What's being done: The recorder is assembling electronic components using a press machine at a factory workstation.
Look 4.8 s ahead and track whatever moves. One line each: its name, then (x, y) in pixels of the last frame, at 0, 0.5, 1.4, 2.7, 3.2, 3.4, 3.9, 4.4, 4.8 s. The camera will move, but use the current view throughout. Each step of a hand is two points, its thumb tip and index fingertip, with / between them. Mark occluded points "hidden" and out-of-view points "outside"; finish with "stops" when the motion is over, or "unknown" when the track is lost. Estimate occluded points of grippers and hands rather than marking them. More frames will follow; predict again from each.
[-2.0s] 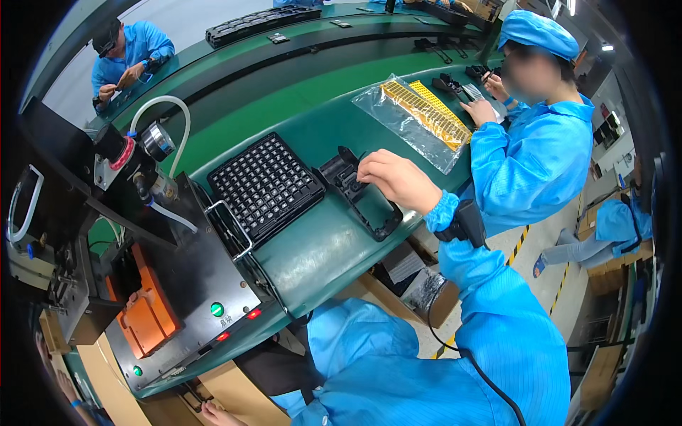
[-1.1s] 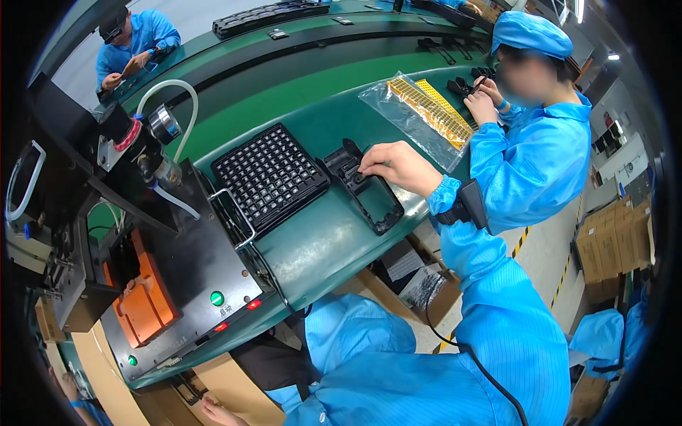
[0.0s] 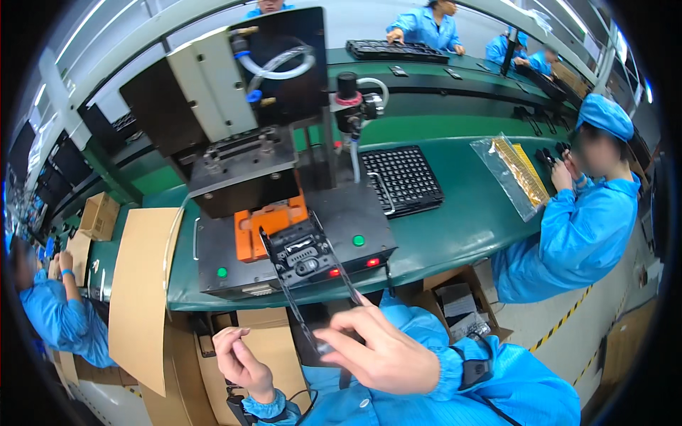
black plastic housing: (311, 279) (275, 242) (276, 263) (271, 244) stops
black plastic housing: hidden hidden hidden hidden hidden (483, 176) (501, 175) (473, 175) (473, 175)
left hand: (235, 341)/(238, 332) (223, 302)/(229, 292) (256, 253)/(251, 226) (148, 389)/(154, 384) (148, 386)/(144, 383) (238, 331)/(233, 323) (255, 283)/(254, 265) (259, 288)/(257, 264) (259, 286)/(260, 263)
right hand: (330, 361)/(326, 334) (267, 279)/(266, 256) (269, 240)/(280, 210) (434, 248)/(428, 230) (422, 254)/(418, 241) (429, 251)/(425, 242) (499, 206)/(509, 191) (432, 212)/(433, 201) (416, 206)/(417, 201)

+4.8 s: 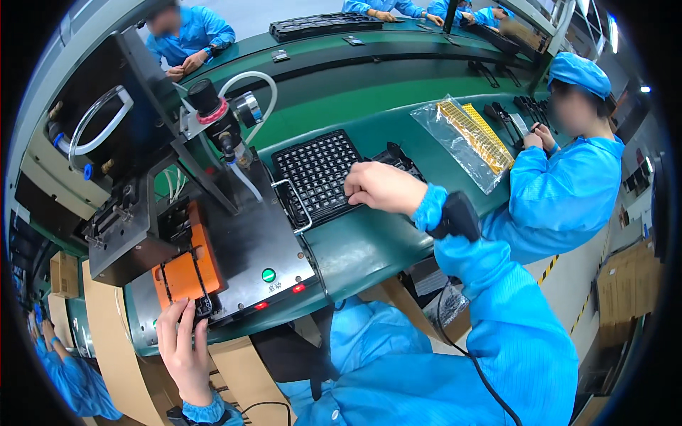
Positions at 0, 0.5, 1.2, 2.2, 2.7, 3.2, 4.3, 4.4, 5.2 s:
black plastic housing: (185, 288) (185, 288) (185, 288) (170, 304) (211, 419) (217, 399) (205, 405) stops
black plastic housing: (399, 165) (399, 165) (399, 165) (398, 181) (409, 223) (261, 365) (176, 285) (178, 283) (186, 287)
left hand: (198, 326)/(189, 306) (190, 325)/(183, 306) (189, 326)/(181, 307) (182, 332)/(174, 313) outside (228, 414)/(230, 417) (176, 294)/(167, 272) (177, 294)/(168, 271) (194, 320)/(163, 295)
right hand: (353, 200)/(354, 194) (412, 166)/(409, 165) (409, 175)/(408, 173) (422, 221)/(418, 207) (447, 239)/(447, 227) (380, 394)/(392, 362) (205, 320)/(191, 295) (208, 321)/(191, 296) (240, 323)/(225, 266)

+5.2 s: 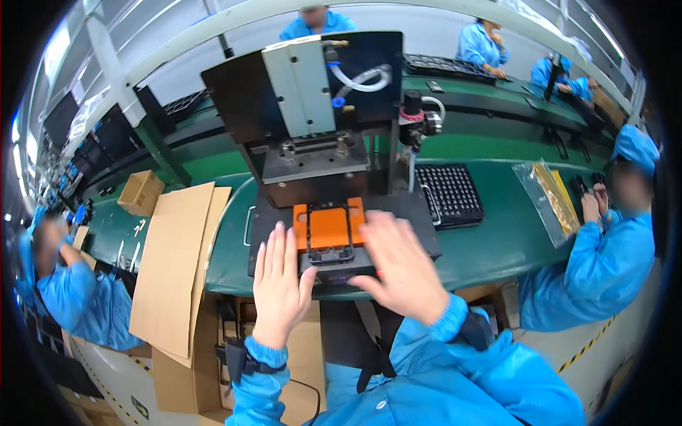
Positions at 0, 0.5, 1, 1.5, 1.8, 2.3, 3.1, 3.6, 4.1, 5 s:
black plastic housing: (226, 359) (226, 359) (226, 359) (226, 359) (226, 359) (230, 360) (243, 373) (238, 367) (225, 366) (222, 363)
large cardboard sheet: (170, 268) (170, 268) (170, 260) (172, 272) (175, 314) stops
left hand: (311, 267)/(293, 234) (139, 316)/(130, 325) (143, 340)/(152, 338) (153, 332)/(148, 333) (177, 375)/(176, 372) (238, 376)/(236, 374) (255, 402)/(262, 388) (254, 396)/(252, 389) (238, 381)/(236, 376) (231, 326)/(230, 325)
right hand: (359, 281)/(373, 229) (391, 300)/(396, 249) (396, 301)/(395, 251) (408, 287)/(404, 243) (428, 283)/(420, 248) (389, 341)/(376, 334) (367, 363)/(353, 360) (371, 360)/(359, 357) (382, 352)/(374, 347) (384, 347)/(377, 341)

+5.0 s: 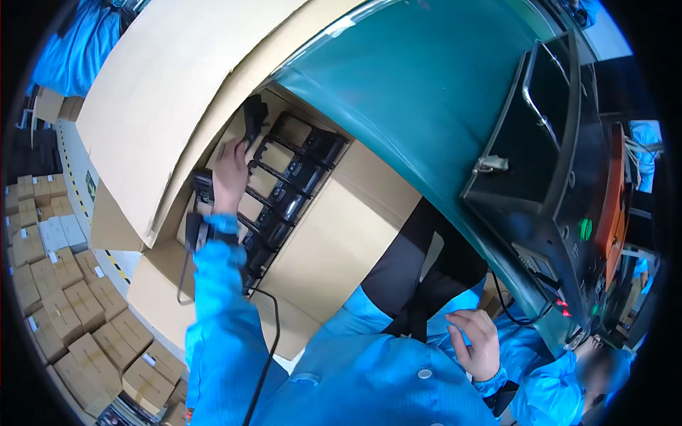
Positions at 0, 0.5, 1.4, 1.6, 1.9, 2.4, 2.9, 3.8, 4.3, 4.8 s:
black plastic housing: (253, 122) (278, 289) (250, 122) stops
pair of black plastic housings: (300, 152) (300, 152) (300, 152) (300, 152) (304, 158) (279, 164) (273, 321) (323, 356) (260, 179) (302, 157)
left hand: (241, 145)/(239, 142) (254, 307)/(273, 297) (249, 140)/(247, 132) (272, 156)/(279, 140) (286, 150)/(298, 135) (248, 169)/(258, 154) (295, 339)/(289, 339) (345, 384)/(338, 372) (238, 188)/(243, 176) (277, 145)/(288, 134)
right hand: (450, 330)/(450, 320) (436, 329)/(435, 320) (449, 328)/(449, 317) (441, 324)/(441, 313) (443, 326)/(444, 314) (438, 327)/(439, 315) (412, 350)/(416, 323) (407, 375)/(407, 355) (416, 335)/(416, 318) (423, 321)/(425, 305)

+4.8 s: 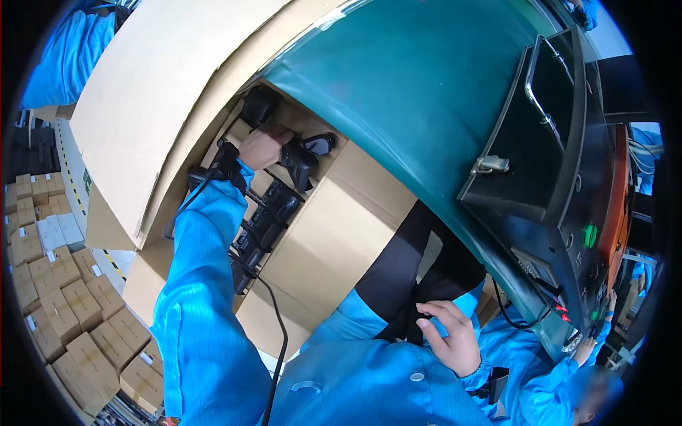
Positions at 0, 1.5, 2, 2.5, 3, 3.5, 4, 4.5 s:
pair of black plastic housings: (271, 213) (271, 213) (271, 213) (271, 213) (261, 195) (243, 229) (219, 344) (223, 371)
left hand: (276, 142)/(288, 131) (305, 188)/(302, 156) (310, 157)/(304, 135) (251, 212)/(250, 199) (255, 188)/(247, 192) (214, 203)/(224, 206) (183, 315)/(196, 336) (187, 337)/(204, 359)
right hand: (420, 324)/(423, 307) (414, 321)/(416, 305) (413, 320)/(415, 304) (411, 317)/(414, 301) (415, 319)/(417, 304) (413, 318)/(415, 303) (400, 325)/(399, 309) (400, 331)/(398, 315)

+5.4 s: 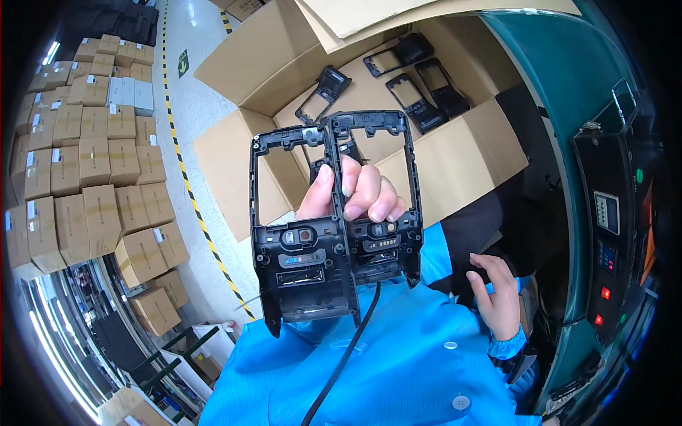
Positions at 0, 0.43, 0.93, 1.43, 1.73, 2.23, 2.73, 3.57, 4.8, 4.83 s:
pair of black plastic housings: (336, 218) (335, 222) (349, 137) (391, 116) (390, 116) (370, 122) (375, 118) stops
pair of black plastic housings: (351, 139) (351, 139) (351, 139) (351, 139) (351, 139) (351, 139) (332, 143) (313, 128) (244, 133) (251, 125)
left hand: (317, 160)/(337, 189) (320, 169)/(348, 202) (330, 107)/(330, 118) (375, 120)/(360, 115) (375, 111)/(351, 110) (358, 123)/(341, 114) (325, 145)/(314, 148) (293, 135)/(295, 144) (248, 133)/(263, 149) (260, 129)/(273, 145)
right hand: (473, 275)/(476, 259) (472, 275)/(475, 259) (472, 275)/(476, 259) (487, 273)/(492, 259) (485, 271)/(489, 257) (477, 275)/(482, 260) (473, 273)/(479, 257) stops

